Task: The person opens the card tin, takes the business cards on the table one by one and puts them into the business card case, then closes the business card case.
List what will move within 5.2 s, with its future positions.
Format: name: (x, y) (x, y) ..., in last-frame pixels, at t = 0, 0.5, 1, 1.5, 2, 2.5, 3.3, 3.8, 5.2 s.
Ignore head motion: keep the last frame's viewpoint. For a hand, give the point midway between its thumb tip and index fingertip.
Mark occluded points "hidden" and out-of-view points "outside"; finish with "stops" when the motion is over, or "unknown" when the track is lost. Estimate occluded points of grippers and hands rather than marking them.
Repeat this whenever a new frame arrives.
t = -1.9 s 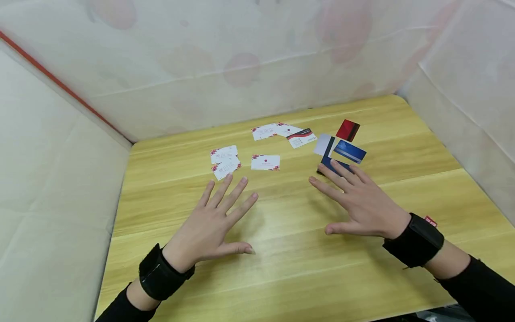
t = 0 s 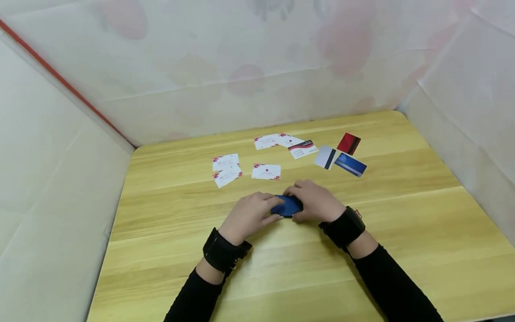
blue business card case: (286, 207) (286, 223) (291, 224) (292, 226) (287, 226) (285, 223) (285, 221) (284, 221) hidden
white floral business card: (266, 172) (266, 172) (266, 172) (266, 172) (266, 172) (266, 172) (264, 171) (278, 177) (284, 181)
left hand: (288, 214) (288, 233) (288, 227) (287, 224) (280, 208) (278, 209) (279, 224) (276, 222) unknown
right hand: (293, 209) (292, 228) (292, 227) (293, 230) (296, 221) (291, 208) (273, 178) (288, 184) (294, 184)

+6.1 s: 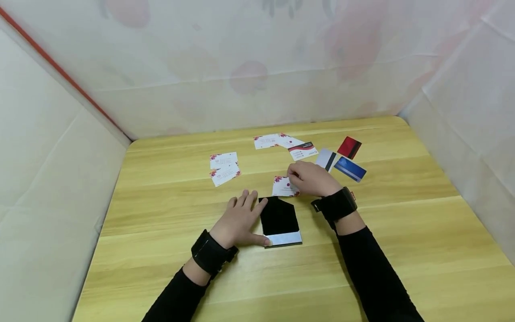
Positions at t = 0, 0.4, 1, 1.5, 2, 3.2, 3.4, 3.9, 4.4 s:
white floral business card: (286, 186) (279, 198) (279, 219) (280, 223) (280, 228) stops
right hand: (293, 179) (287, 191) (284, 212) (283, 217) (284, 223) (280, 228) (280, 227) (257, 192) (242, 179)

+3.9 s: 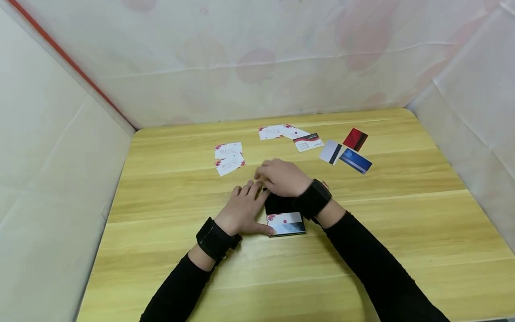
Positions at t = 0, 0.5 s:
right hand: (262, 183) (247, 171)

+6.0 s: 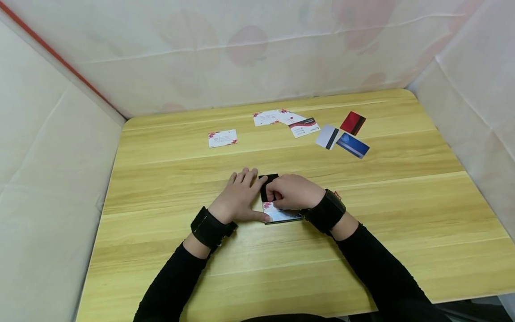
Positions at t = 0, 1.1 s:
right hand: (277, 204) (291, 157)

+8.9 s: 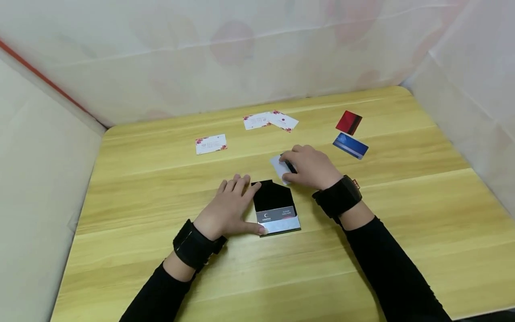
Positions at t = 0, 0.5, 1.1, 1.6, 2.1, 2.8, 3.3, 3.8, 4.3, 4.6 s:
silver card with black magnetic stripe: (284, 168) (286, 166) (289, 162) (291, 166) (292, 171) (284, 165) (278, 170) (275, 197) (272, 212) (273, 217)
right hand: (285, 171) (289, 164) (295, 161) (296, 167) (294, 170) (288, 161) (286, 165) (284, 189) (275, 205) (278, 213)

